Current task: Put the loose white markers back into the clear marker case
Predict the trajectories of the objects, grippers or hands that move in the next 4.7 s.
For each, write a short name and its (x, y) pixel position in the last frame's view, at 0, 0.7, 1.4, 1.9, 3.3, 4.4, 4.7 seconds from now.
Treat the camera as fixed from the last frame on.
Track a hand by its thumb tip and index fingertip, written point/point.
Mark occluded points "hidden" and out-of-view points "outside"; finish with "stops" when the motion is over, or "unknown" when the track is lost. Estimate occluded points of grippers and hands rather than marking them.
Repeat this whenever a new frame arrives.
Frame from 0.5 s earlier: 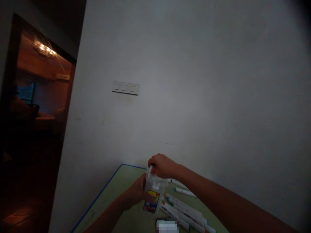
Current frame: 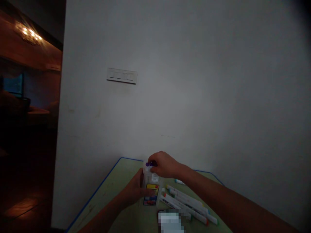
clear plastic marker case: (152, 186) (153, 185) (152, 177) stops
white marker with dark green caps: (182, 209) (182, 209) (176, 200) (188, 183) (164, 151) (154, 164) (153, 162)
left hand: (156, 195)/(154, 172) (157, 191)/(155, 172) (158, 185)/(157, 179) (157, 185)/(156, 178) (156, 188)/(154, 171) (156, 185)/(155, 174) (155, 184)/(154, 180)
right hand: (153, 170)/(149, 167) (151, 163)/(152, 156) (190, 219)/(188, 211) (191, 187)/(190, 186) (164, 141)/(162, 138) (206, 186)/(207, 190) (219, 222)/(221, 219)

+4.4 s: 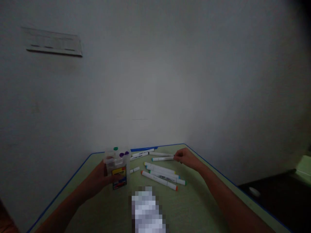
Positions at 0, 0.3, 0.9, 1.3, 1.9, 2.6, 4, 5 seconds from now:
clear plastic marker case: (118, 170) (118, 169) (117, 169) (117, 169) (117, 169) (111, 170) (107, 172) (107, 171)
pair of purple-capped white markers: (123, 162) (123, 161) (122, 161) (122, 161) (123, 161) (116, 163) (113, 164) (112, 164)
white marker with dark green caps: (116, 155) (116, 153) (115, 153) (115, 153) (115, 153) (110, 154) (106, 155) (106, 155)
white marker with bright green caps: (163, 177) (168, 174) (161, 164) (160, 164) (154, 167) (150, 172) stops
white marker with black caps: (161, 154) (161, 154) (161, 154) (161, 154) (161, 154) (161, 154) (164, 151) (160, 165)
left hand: (123, 175)/(124, 163) (123, 174)/(123, 170) (122, 174)/(123, 168) (122, 174)/(123, 169) (122, 175)/(124, 165) (115, 177)/(118, 168) (111, 178)/(112, 166) (112, 178)/(115, 168)
right hand: (175, 158)/(176, 161) (186, 184)/(187, 181) (167, 168)/(167, 165) (169, 169)/(167, 166) (170, 175)/(168, 173) (180, 158)/(178, 156) (167, 153)/(165, 150) (166, 171)/(166, 169)

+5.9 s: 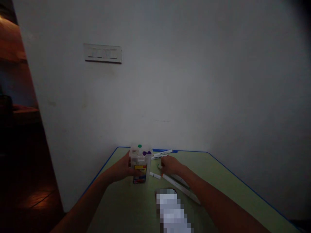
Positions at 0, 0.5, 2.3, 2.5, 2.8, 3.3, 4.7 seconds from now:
clear plastic marker case: (140, 165) (141, 166) (145, 168) stops
white marker with bright green caps: (161, 168) (179, 174) (144, 154) (144, 154) (145, 153) (144, 155) (141, 156)
right hand: (165, 168)/(163, 168) (179, 180)/(177, 175) (143, 149)/(143, 145) (154, 147)/(152, 150) (152, 155)/(148, 157) (154, 149)/(150, 150) (180, 158)/(175, 156)

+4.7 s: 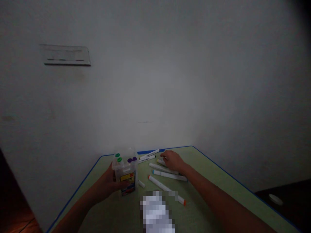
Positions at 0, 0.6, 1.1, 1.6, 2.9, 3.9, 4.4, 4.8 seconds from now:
white marker with black caps: (164, 158) (154, 153) (172, 166) (172, 167) (170, 170) (171, 168) hidden hidden
white marker with black caps: (147, 159) (145, 155) (170, 166) (171, 166) (168, 169) (167, 166) (157, 166) (137, 165)
left hand: (131, 183)/(132, 174) (130, 184)/(130, 162) (130, 181)/(131, 174) (131, 182)/(132, 173) (130, 184)/(130, 171) (129, 183)/(130, 167) (121, 194)/(121, 168) outside/(28, 231)
right hand: (165, 158)/(161, 156) (153, 155)/(149, 155) (164, 169)/(159, 166) (164, 169)/(160, 167) (163, 172)/(158, 169) (163, 169)/(161, 168) (156, 166)/(149, 164) (140, 168)/(130, 156)

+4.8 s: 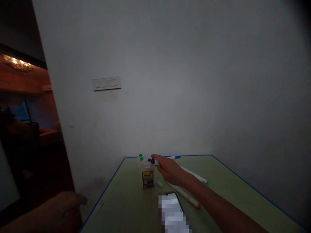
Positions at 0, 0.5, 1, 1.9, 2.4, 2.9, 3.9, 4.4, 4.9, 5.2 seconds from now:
white marker with black caps: (156, 162) (157, 160) (147, 156) (141, 156) (142, 155) (144, 156) (141, 141) (146, 152) (147, 159) (147, 158)
left hand: (84, 212)/(90, 199) (146, 177)/(151, 167) (150, 175)/(149, 165) (150, 178)/(148, 166) stops
right hand: (158, 168)/(151, 157) (156, 166)/(149, 160) (150, 160)/(151, 162) (141, 162)/(143, 165) (143, 160)/(144, 163) (144, 162)/(146, 164) (133, 134)/(138, 138) (141, 152)/(141, 151) (143, 158)/(144, 160) (143, 157)/(144, 159)

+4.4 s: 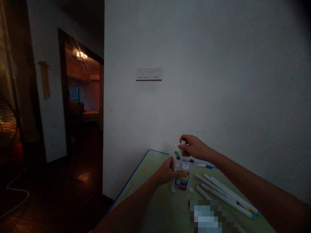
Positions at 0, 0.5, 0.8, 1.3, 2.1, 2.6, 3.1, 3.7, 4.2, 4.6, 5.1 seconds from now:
white marker with black caps: (185, 148) (183, 156) stops
right hand: (178, 146)/(179, 146) (179, 153)/(178, 156) (179, 152)/(178, 155) (179, 152)/(178, 153) (180, 153)/(179, 154) stops

